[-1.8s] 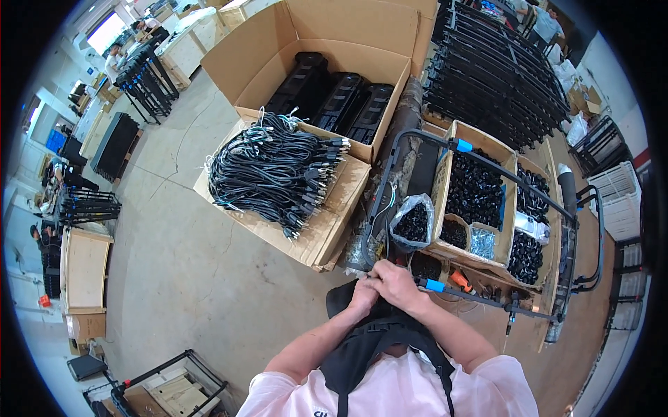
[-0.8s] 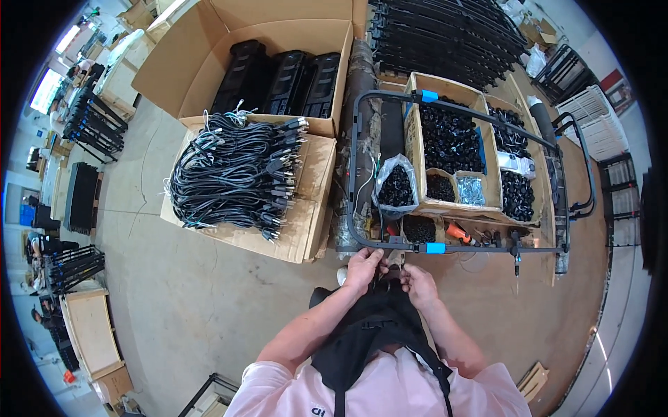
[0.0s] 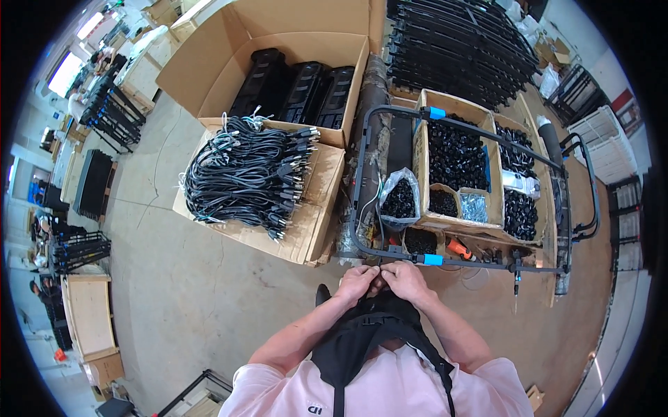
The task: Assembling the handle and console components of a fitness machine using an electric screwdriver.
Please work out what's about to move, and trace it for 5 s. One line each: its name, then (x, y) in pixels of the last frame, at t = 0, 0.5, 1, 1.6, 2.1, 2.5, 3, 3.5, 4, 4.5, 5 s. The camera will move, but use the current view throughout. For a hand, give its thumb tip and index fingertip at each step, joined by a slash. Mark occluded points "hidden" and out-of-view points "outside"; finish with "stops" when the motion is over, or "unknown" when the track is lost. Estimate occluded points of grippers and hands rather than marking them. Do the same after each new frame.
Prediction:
red-handled pliers: (392, 242) (392, 242) (392, 242) (392, 242) (392, 242) (392, 242) (407, 270) (422, 301) (427, 294) (396, 288) (390, 292)
left hand: (377, 268)/(380, 275) (373, 270)/(373, 269) (373, 273)/(377, 274) (372, 274)/(375, 279) (367, 274)/(370, 279) (363, 275)/(368, 278) (366, 275)/(370, 278) (363, 270)/(368, 274) (362, 265)/(369, 269) (367, 265)/(372, 268) (372, 266)/(377, 272)
right hand: (388, 271)/(385, 269) (378, 269)/(371, 262) (382, 267)/(378, 262) (378, 271)/(374, 266) (372, 273)/(373, 271) (386, 284)/(393, 270) (384, 249)/(389, 246) (438, 308)/(442, 300) (407, 304)/(399, 300) (390, 299)/(393, 285) (384, 303)/(395, 282)

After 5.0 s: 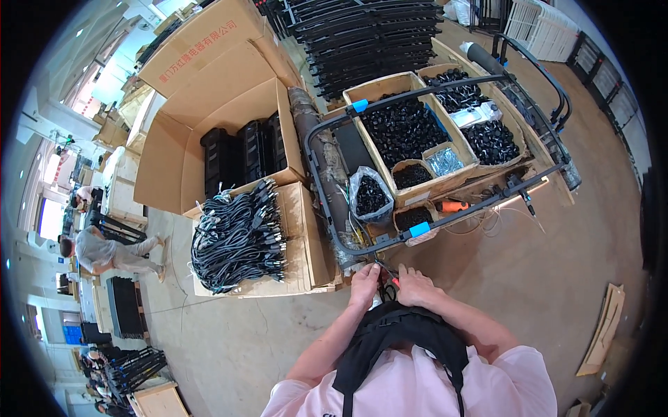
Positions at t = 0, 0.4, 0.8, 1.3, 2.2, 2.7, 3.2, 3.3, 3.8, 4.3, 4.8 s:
red-handled pliers: (392, 278) (385, 283) (384, 284) (381, 282) (378, 280) (392, 276) (392, 255) (383, 253) stops
black power cord: (376, 264) (376, 260) (376, 261) (371, 262) (372, 276) (369, 272) (373, 264) (368, 262) (356, 235) (365, 217) (365, 217)
left hand: (376, 265)/(384, 268) (374, 262)/(382, 264) (374, 264)/(382, 263) (370, 237)/(360, 239) (372, 230)/(364, 237) (372, 229)/(364, 235) (373, 231)/(365, 236) (369, 233)/(362, 237) (348, 217)/(341, 210) (258, 160)/(252, 162) (259, 163)/(255, 164)
right hand: (402, 291)/(404, 268) (393, 305)/(405, 264) (393, 300)/(394, 264) (391, 298)/(386, 264) (385, 298)/(389, 264) (399, 296)/(396, 285) (390, 266)/(397, 260) (381, 266)/(387, 263) (407, 275)/(409, 275) (455, 278)/(454, 280) (467, 303)/(467, 305)

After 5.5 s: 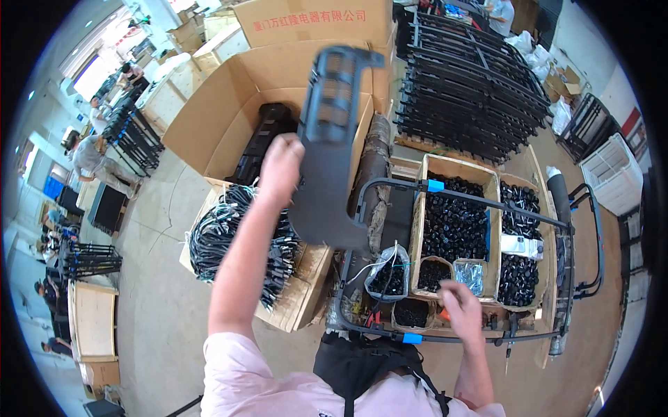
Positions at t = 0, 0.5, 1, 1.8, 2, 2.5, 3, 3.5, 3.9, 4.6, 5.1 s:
orange electric screwdriver: (445, 314) (445, 314) (445, 314) (445, 314) (445, 314) (445, 314) (445, 314) (445, 314) (450, 317) (472, 344) (489, 374)
black vented plastic cover: (330, 146) (391, 259) (374, 254) (368, 255) (370, 255) (369, 247) stops
handful of black screws: hidden hidden hidden hidden hidden hidden hidden hidden (404, 319) (408, 321) (429, 314)
left hand: (300, 146)/(302, 144) (343, 264)/(343, 257) (347, 295)/(336, 280) (342, 300)/(334, 283) (344, 299)/(336, 282) (419, 311)/(421, 305) (393, 318)/(406, 321) (397, 321)/(399, 320) (401, 321)/(406, 318) (419, 315)/(416, 322) (436, 306)/(437, 315)
right hand: (444, 295)/(442, 287) (395, 287)/(397, 285) (377, 277)/(378, 275) (372, 280)/(375, 279) (374, 283)/(378, 280) (475, 330)/(468, 329) (444, 370)/(438, 370) (433, 324)/(428, 324) (433, 310)/(431, 311) (462, 342)/(466, 336) (473, 371)/(487, 359)

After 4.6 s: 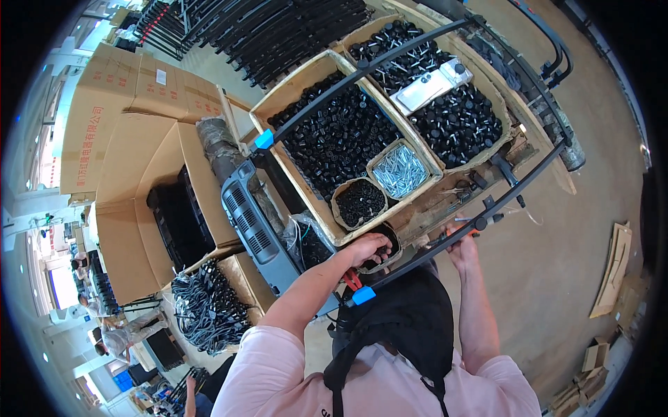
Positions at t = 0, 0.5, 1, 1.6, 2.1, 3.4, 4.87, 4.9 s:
orange electric screwdriver: (464, 228) (484, 280) (441, 250) (356, 284) (310, 278) (236, 254) (299, 288) (301, 291)
handful of black screws: (381, 252) (377, 247) (364, 264) (340, 273) (320, 259) (311, 267) (314, 274) (315, 276)
left hand: (388, 239)/(391, 247) (377, 234)/(386, 241) (351, 246)/(364, 237) (317, 267)/(328, 257) (300, 251)/(309, 241) (298, 257)/(305, 249) (291, 263)/(304, 259) (293, 266)/(305, 262)
right hand: (456, 229)/(458, 216) (472, 275)/(480, 251) (431, 255)/(429, 209) (353, 287)/(335, 250) (309, 280)/(298, 252) (246, 262)/(234, 238) (301, 293)/(289, 260) (304, 296)/(292, 263)

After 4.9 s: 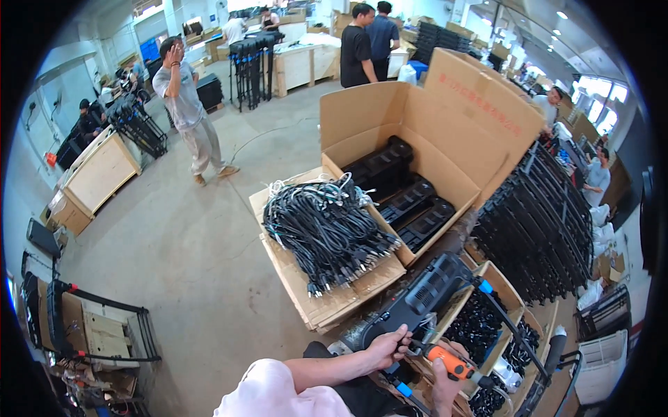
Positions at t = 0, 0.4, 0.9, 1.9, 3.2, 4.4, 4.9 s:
orange electric screwdriver: (450, 362) (438, 401) (435, 412) (425, 393) (416, 387) (395, 366) (412, 370)
handful of black screws: (400, 345) (392, 376) (376, 403) hidden (366, 378) (368, 382) (363, 377)
left hand: (405, 326)/(410, 335) (397, 359)/(403, 367) (383, 390)/(390, 395) (388, 358)/(396, 355) (371, 361)/(376, 368) (377, 368)/(380, 375) (371, 360)/(373, 368)
right hand: (437, 361)/(454, 346) (425, 400)/(443, 384) (423, 412)/(440, 396) (410, 393)/(424, 375) (400, 390)/(412, 370) (380, 368)/(386, 353) (393, 375)/(405, 353)

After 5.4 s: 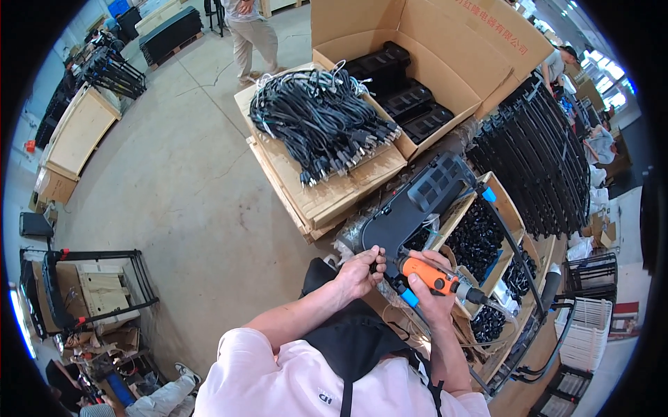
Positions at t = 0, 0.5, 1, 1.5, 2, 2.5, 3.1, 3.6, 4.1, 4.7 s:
orange electric screwdriver: (431, 276) (417, 236) (400, 232) (429, 228) (477, 241) (508, 232) (508, 185) (496, 177) (510, 181) (509, 176)
handful of black screws: (374, 267) (378, 259) (376, 256) (374, 252) (419, 233) (456, 229) (460, 222) (457, 219) (463, 207) (462, 195)
left hand: (375, 245)/(382, 252) (380, 241)/(389, 249) (384, 248)/(387, 257) (383, 233)/(386, 244) (426, 215)/(430, 221) (463, 213)/(467, 218) (464, 208)/(468, 213) (461, 203)/(465, 208) (463, 190)/(468, 196) (463, 178)/(468, 181)
right hand: (412, 278)/(426, 253) (399, 238)/(410, 215) (386, 234)/(391, 218) (410, 232)/(421, 208) (461, 241)/(475, 222) (496, 231)/(509, 217) (498, 180)/(504, 174) (486, 177)/(490, 173) (497, 176)/(502, 169) (498, 172)/(503, 165)

